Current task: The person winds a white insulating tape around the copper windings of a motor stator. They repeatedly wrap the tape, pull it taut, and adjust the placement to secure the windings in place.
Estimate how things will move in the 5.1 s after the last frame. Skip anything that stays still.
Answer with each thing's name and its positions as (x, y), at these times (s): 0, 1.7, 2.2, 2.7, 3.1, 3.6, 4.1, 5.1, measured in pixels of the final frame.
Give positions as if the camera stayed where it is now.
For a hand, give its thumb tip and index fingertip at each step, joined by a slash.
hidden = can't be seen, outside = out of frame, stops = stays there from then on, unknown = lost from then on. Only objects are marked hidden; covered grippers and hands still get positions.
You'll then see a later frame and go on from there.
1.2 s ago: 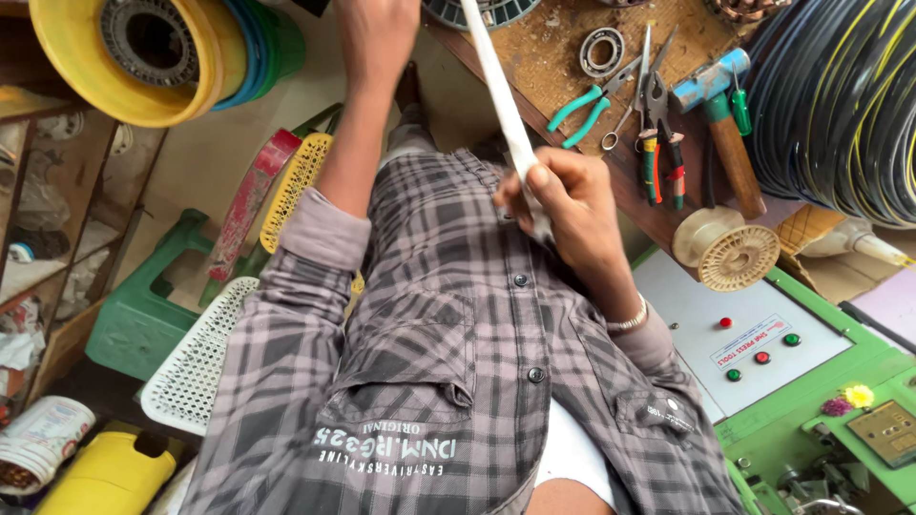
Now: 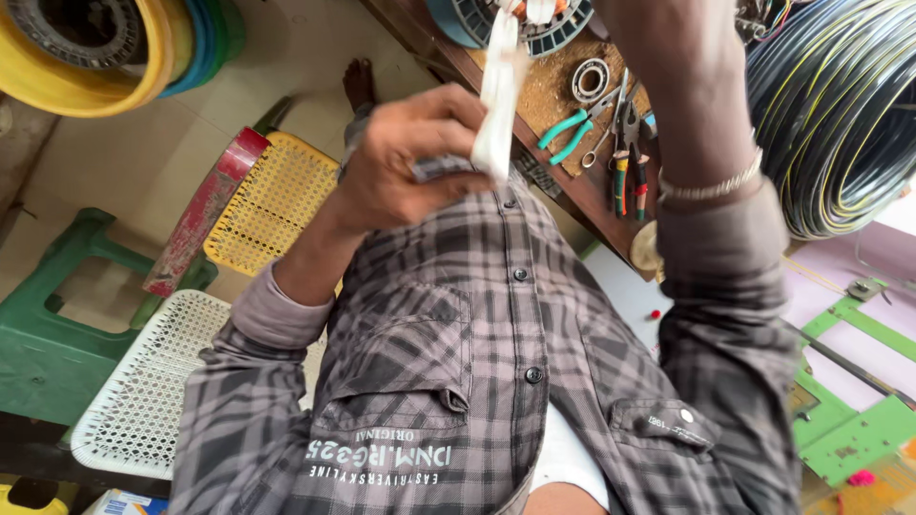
white insulating tape: (498, 100) (482, 64) (481, 66) (536, 52) (584, 95) (564, 46) (512, 9) (528, 57)
thin copper wire needle: hidden hidden hidden hidden hidden (541, 78) (569, 84) (571, 120)
left hand: (495, 194)/(495, 170) (471, 149)/(471, 57) (480, 122)/(480, 43) (528, 91)/outside (553, 136)/(594, 61) (551, 30)/(561, 24) outside (525, 73)/(569, 77)

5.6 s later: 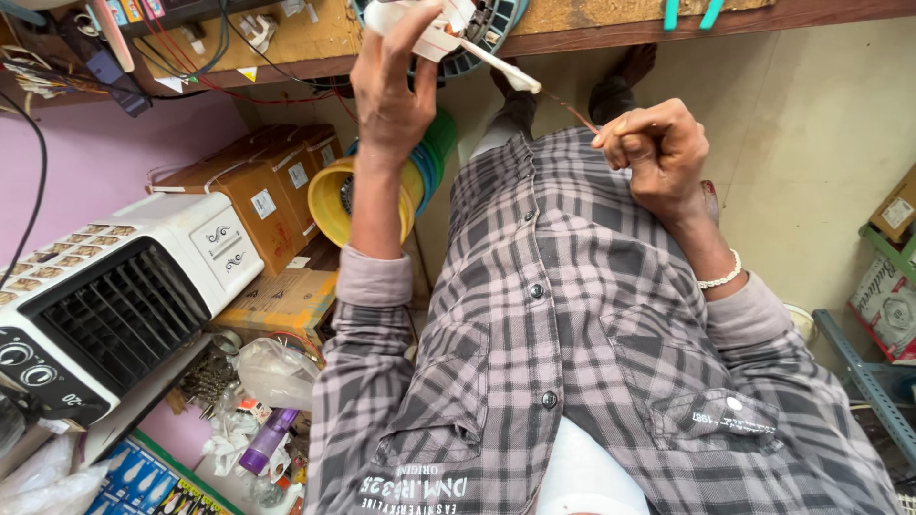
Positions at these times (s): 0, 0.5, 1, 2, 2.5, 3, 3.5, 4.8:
white insulating tape: (437, 36) (435, 39) (442, 52) (514, 90) (524, 91) (538, 117) (537, 134) (438, 123)
thin copper wire needle: (572, 112) (580, 120) hidden hidden hidden (690, 166) (648, 186) (360, 10)
round motor stator with taped windings: (451, 20) (451, 20) (451, 20) (451, 20) (451, 20) (397, 25) (418, 34) (346, 75)
left hand: (437, 43)/(421, 10) (428, 45)/(469, 17) (428, 58)/(399, 43) (409, 56)/(330, 26) (412, 56)/(338, 30) (389, 29)/outside (435, 27)/(422, 34) (450, 148)/(443, 143)
right hand: (636, 135)/(637, 122) (608, 122)/(603, 124) (555, 65)/(546, 29) (603, 127)/(595, 139) (628, 137)/(613, 142) (670, 171)/(653, 151) (647, 192)/(638, 181) (402, 51)/(406, 33)

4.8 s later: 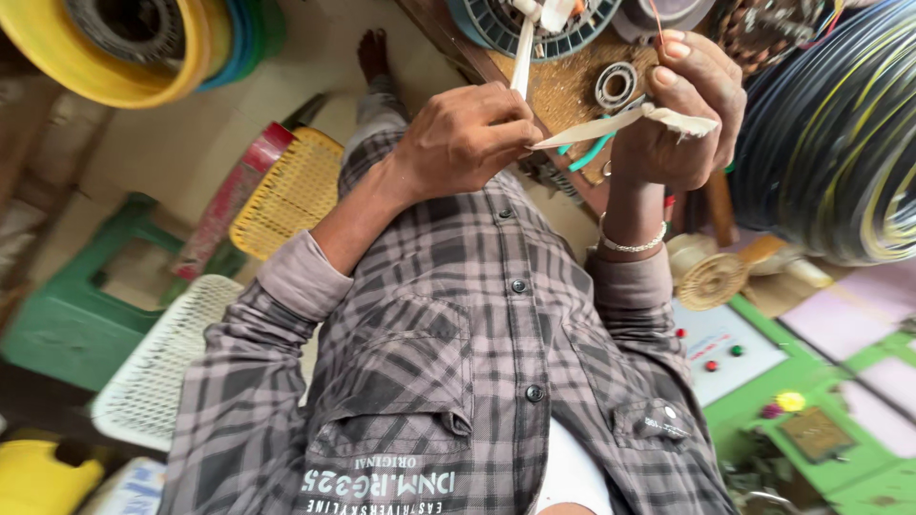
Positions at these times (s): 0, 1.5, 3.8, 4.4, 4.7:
white insulating tape: (572, 133) (612, 112) (598, 105) (580, 69) (510, 72)
thin copper wire needle: (657, 21) outside hidden hidden hidden
left hand: (523, 145)/(532, 139) (578, 172)/(582, 162) (572, 119)/(586, 105) (554, 45)/(570, 51) (472, 15)/(497, 37)
right hand: (651, 82)/(666, 77) (644, 3)/(653, 3) (667, 109)/(678, 110) (569, 97)/(588, 95) (545, 86)/(586, 74)

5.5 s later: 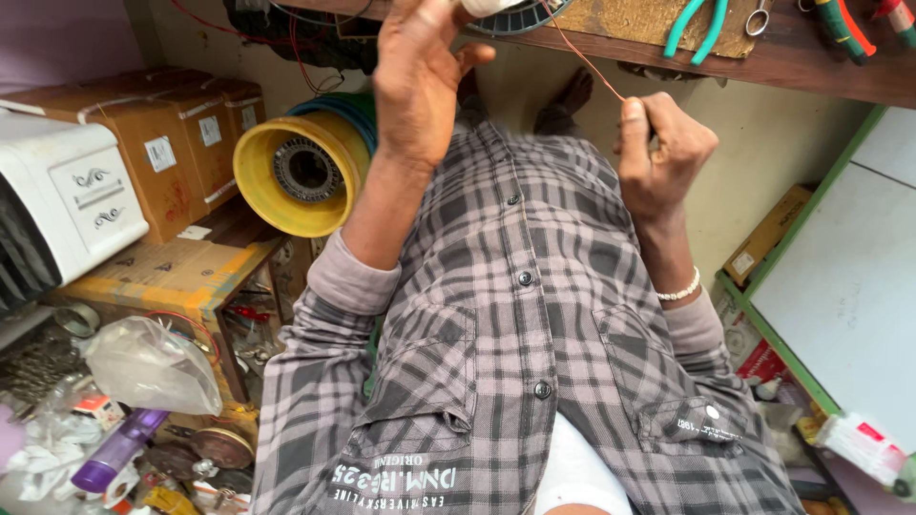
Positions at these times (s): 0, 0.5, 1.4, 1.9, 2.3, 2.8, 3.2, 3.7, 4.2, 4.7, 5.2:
white insulating tape: (465, 9) (453, 22) (421, 1) (416, 4) (432, 11) (450, 9) (478, 28) (441, 5) (470, 13) (487, 39) (512, 46)
thin copper wire needle: (590, 63) (561, 80) (523, 56) (563, 5) (558, 47) (553, 97) (636, 68) hidden hidden hidden hidden
left hand: (437, 19)/outside (474, 31)/(450, 1) (458, 9)/outside (456, 21)/outside (454, 22)/outside (435, 10)/outside (427, 11)/outside (433, 29)/outside (445, 24)/outside (464, 53)/outside (457, 37)/outside
right hand: (627, 98)/(623, 123) (609, 88)/(604, 83) (522, 67)/(507, 51) (539, 18)/(520, 54) outside/(527, 19) (526, 130)/(514, 149) (809, 18)/(751, 23) outside outside (525, 82)/(525, 96) (555, 85)/(559, 96)

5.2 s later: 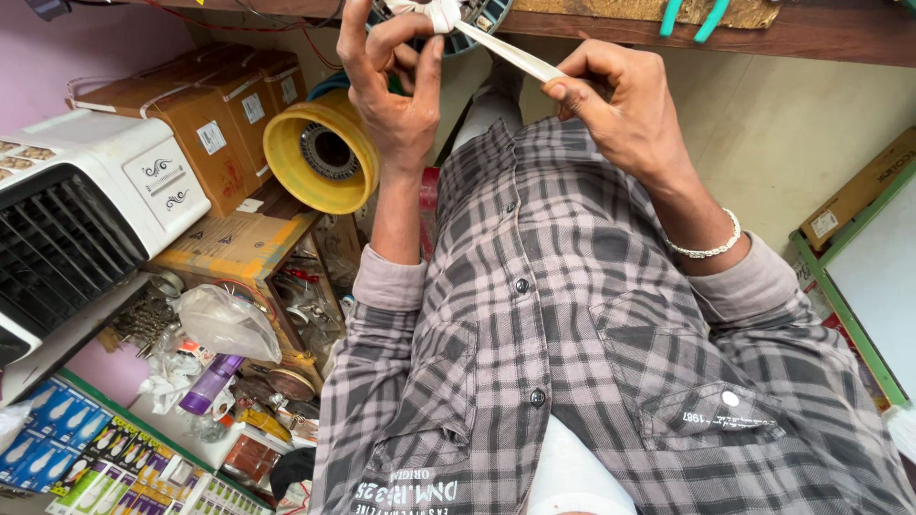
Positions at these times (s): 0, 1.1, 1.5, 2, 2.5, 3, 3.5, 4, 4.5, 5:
white insulating tape: (494, 46) (512, 65) (531, 42) (488, 43) (511, 146) (492, 160) (481, 187) (487, 178) (462, 164) (412, 125)
thin copper wire needle: hidden (592, 58) (621, 84) (656, 114) (616, 201) (621, 203) (595, 281) (601, 233) (547, 102) (463, 92)
round motor stator with taped windings: (451, 11) (451, 11) outside outside (357, 18) stops
left hand: (434, 41)/(359, 1) (421, 16)/outside outside outside (491, 152)/(497, 102) (416, 125)/(395, 123) (433, 123)/(430, 130) (435, 131)/(422, 129) (443, 184)/(434, 171) (430, 146)/(426, 109)
right hand: (548, 80)/(555, 89) (583, 105)/(582, 119) (630, 103)/(612, 89) (656, 113)/(649, 100) (647, 199)/(639, 192) (640, 204)/(634, 201) (583, 230)/(574, 230) (619, 258)/(607, 249) (566, 105)/(559, 102) (490, 96)/(478, 93)

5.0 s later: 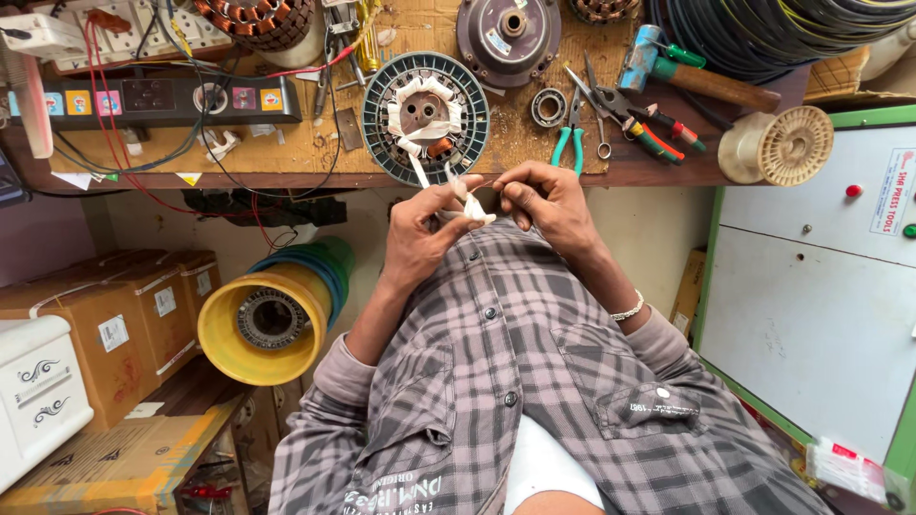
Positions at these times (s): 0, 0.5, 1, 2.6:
white insulating tape: (461, 200) (397, 195) (391, 190) hidden
thin copper wire needle: (490, 185) (456, 200) (565, 165) hidden
left hand: (475, 216)/(473, 187) (423, 198)/(434, 190) (405, 205)/(415, 205) unknown
right hand: (508, 187)/(498, 187) (482, 207)/(480, 197) (576, 170)/(570, 166) unknown

